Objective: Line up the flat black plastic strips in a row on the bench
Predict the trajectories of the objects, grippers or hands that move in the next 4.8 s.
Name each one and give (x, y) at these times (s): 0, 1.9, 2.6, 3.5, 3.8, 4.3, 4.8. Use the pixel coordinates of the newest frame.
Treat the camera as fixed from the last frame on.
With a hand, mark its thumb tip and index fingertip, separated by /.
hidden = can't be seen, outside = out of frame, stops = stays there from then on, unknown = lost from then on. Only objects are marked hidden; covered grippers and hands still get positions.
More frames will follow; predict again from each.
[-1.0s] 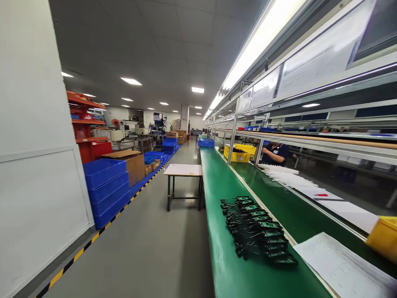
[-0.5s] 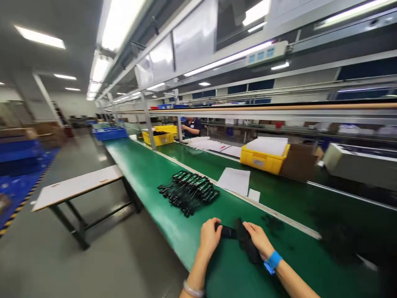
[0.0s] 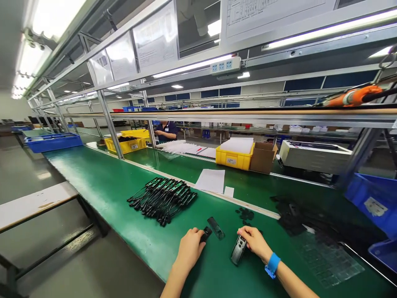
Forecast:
flat black plastic strip: (205, 235) (202, 231) (195, 229) stops
flat black plastic strip: (216, 228) (212, 240) (207, 236) (199, 234) stops
flat black plastic strip: hidden hidden (216, 239) (209, 234) stops
flat black plastic strip: hidden hidden (223, 242) (217, 235) stops
flat black plastic strip: hidden hidden (240, 253) (239, 254) (224, 242) (216, 246) (229, 254)
flat black plastic strip: hidden hidden (238, 232) (229, 229) (237, 236) (229, 255) (229, 255)
flat black plastic strip: hidden hidden (248, 270) (248, 270) (248, 270) (245, 278) (276, 266)
left hand: (201, 245)/(205, 236) (223, 256)/(211, 228) (220, 264)/(223, 245) (233, 253)/(240, 251) (215, 239)/(222, 237) (215, 238)/(219, 231) (228, 253)/(228, 239)

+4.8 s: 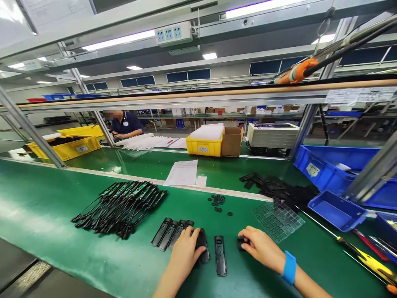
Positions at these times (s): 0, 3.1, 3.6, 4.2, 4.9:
flat black plastic strip: (202, 245) hidden (192, 242) stops
flat black plastic strip: (243, 243) hidden (210, 244) stops
flat black plastic strip: hidden hidden (245, 251) (234, 253) (232, 256)
flat black plastic strip: hidden hidden (259, 263) (279, 257) (284, 283)
left hand: (200, 245)/(200, 230) (176, 254)/(175, 241) (236, 270)/(238, 250) (225, 239)/(223, 231) (241, 278)/(242, 263)

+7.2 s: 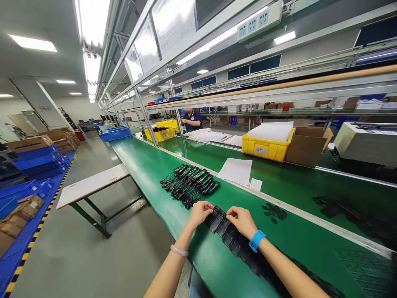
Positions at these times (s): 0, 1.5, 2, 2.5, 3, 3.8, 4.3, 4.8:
left hand: (211, 211)/(213, 209) (238, 205)/(242, 201) (258, 205)/(258, 202) (226, 205)/(225, 202) (224, 220)/(227, 219) (236, 216)/(238, 213) unknown
right hand: (228, 216)/(227, 216) (276, 203)/(271, 203) (264, 234)/(261, 234) (235, 225)/(235, 226) (234, 225)/(235, 229) (274, 224)/(274, 225) unknown

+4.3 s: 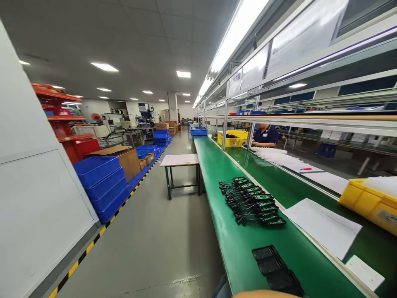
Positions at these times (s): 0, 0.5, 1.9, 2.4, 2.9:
small black round button: hidden (339, 295) (339, 295) (335, 279) (294, 290)

